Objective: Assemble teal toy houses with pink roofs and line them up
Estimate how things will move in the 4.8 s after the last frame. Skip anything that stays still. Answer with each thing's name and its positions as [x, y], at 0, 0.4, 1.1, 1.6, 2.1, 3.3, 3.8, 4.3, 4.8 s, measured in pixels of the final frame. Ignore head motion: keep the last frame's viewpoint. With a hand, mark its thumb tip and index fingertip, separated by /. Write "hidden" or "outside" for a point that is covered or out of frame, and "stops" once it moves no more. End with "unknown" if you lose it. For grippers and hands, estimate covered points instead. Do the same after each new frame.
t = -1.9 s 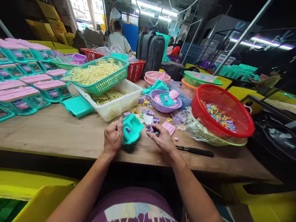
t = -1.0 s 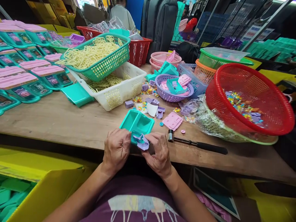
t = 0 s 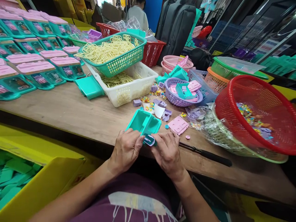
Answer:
teal toy house body: [144, 126] [145, 127] [148, 129] [150, 129] [145, 124] [155, 121] [157, 122] stops
small purple plastic insert: [149, 140] [151, 145] [151, 147] [151, 146] [151, 139] [165, 133] [166, 133] [167, 133] [167, 136]
small pink round knob: [188, 137] [188, 137] [188, 137] [188, 137] [188, 137] [174, 137] [172, 138] [173, 137] [174, 140]
left hand: [144, 138]/[140, 147] [149, 144]/[146, 146] [149, 145]/[146, 145] [149, 158]/[146, 146] [150, 144]/[144, 142] [169, 139]/[155, 139] [168, 140]/[160, 138] [168, 140]/[159, 138] [168, 142]/[159, 139]
right hand: [152, 144]/[151, 137] [149, 148]/[153, 140] [150, 149]/[152, 145] [152, 149]/[156, 134] [153, 141]/[153, 135] [176, 139]/[175, 136] [173, 141]/[172, 139] [174, 141]/[174, 139] [176, 144]/[173, 141]

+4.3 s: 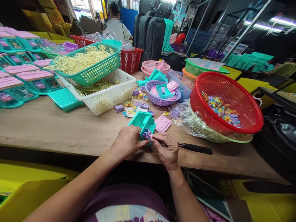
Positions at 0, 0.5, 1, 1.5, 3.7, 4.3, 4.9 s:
teal toy house body: [142, 125] [143, 125] [141, 125] [135, 127] [136, 133] stops
small purple plastic insert: [147, 134] [148, 136] [148, 136] [137, 140] hidden hidden hidden
small pink round knob: [151, 136] [152, 138] [150, 138] [137, 141] hidden hidden hidden
left hand: [149, 140]/[141, 140] [150, 142]/[141, 141] [147, 143]/[139, 140] [139, 148]/[131, 140] [110, 91]/[110, 90] [113, 86]/[113, 86] [109, 84]/[112, 82]
right hand: [153, 140]/[152, 138] [155, 142]/[151, 140] [151, 141]/[147, 140] [155, 128]/[155, 124] unknown

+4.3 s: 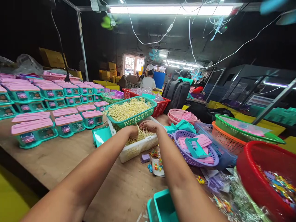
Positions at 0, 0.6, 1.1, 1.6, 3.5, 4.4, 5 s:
bunch of pale yellow plastic frames: [140, 132] [141, 130] [143, 127] [146, 120] hidden [168, 178] outside
left hand: [145, 132]/[144, 130] [144, 131]/[146, 129] [146, 118]/[148, 124] [146, 122]/[144, 125] unknown
right hand: [138, 127]/[140, 128] [140, 117]/[144, 121] [142, 118]/[145, 120] [150, 117]/[151, 113] [130, 108]/[131, 109] [180, 201]/[174, 191] outside

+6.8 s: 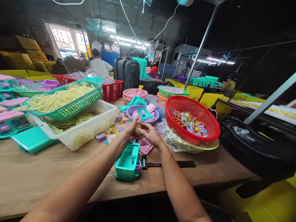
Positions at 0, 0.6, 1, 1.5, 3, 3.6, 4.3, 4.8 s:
bunch of pale yellow plastic frames: [138, 128] [137, 129] [140, 126] [139, 128] [147, 121] [147, 124] [148, 121] [136, 133]
white paper slip: hidden hidden hidden hidden [133, 106] [125, 138] stops
left hand: [139, 116]/[146, 122] [136, 115]/[145, 120] [147, 121]/[148, 119] [143, 125]/[145, 122] [132, 104]/[133, 104] [139, 121]/[135, 122] [146, 121]/[138, 121] [130, 132]/[133, 132]
right hand: [139, 129]/[138, 124] [142, 130]/[141, 125] [144, 125]/[144, 125] [142, 129]/[139, 125] [150, 122]/[148, 119] [148, 125]/[146, 120] [150, 124]/[148, 117] [139, 136]/[136, 128]

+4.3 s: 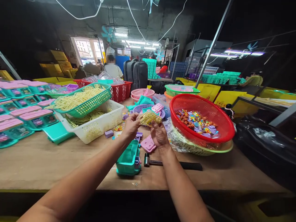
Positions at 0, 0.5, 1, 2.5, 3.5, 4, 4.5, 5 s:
teal toy house body: [128, 158] [128, 158] [128, 158] [126, 151] [123, 149] [127, 155] stops
small purple plastic insert: [137, 162] [137, 162] [137, 162] hidden hidden [121, 165] stops
bunch of pale yellow plastic frames: [150, 118] [138, 130] [127, 144] [124, 149] stops
left hand: [148, 119]/[141, 118] [131, 128]/[136, 129] [125, 150]/[125, 147] [132, 159]/[120, 140] [122, 161]/[119, 149] [131, 156]/[130, 139] [120, 151]/[123, 135] [119, 158]/[121, 140]
right hand: [151, 122]/[151, 114] [140, 133]/[139, 125] [128, 149]/[125, 138] [127, 144]/[126, 138] [100, 163]/[112, 150] [133, 137]/[131, 132] [151, 152]/[148, 137] [151, 150]/[151, 136]

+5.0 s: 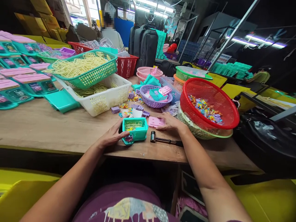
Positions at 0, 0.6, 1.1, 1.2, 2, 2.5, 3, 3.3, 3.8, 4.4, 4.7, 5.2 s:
teal toy house body: [135, 129] [131, 137] [131, 137] [130, 137] [133, 142] [131, 141] [127, 142] [134, 138] [140, 123] stops
pink toy roof: [156, 122] [133, 125] [133, 123] [132, 123] [131, 133] [131, 126] [131, 127] [135, 122] [153, 115] stops
left hand: [130, 132]/[129, 116] [122, 120]/[131, 118] [129, 128]/[126, 112] [126, 125]/[128, 113] [123, 121]/[130, 115] [116, 126]/[128, 115] [125, 126]/[126, 115] [127, 122]/[129, 108] [164, 104]/[160, 101] [200, 112]/[200, 111] [203, 110]/[203, 108] [191, 101]/[193, 97]
right hand: [156, 129]/[155, 117] [131, 136]/[128, 118] [131, 130]/[130, 117] [135, 133]/[130, 118] [142, 130]/[124, 131] [126, 135]/[135, 122] [123, 137]/[131, 117] [127, 128]/[134, 113] [198, 97]/[193, 93] [209, 110]/[202, 109] [208, 107]/[202, 108] [218, 91]/[214, 91]

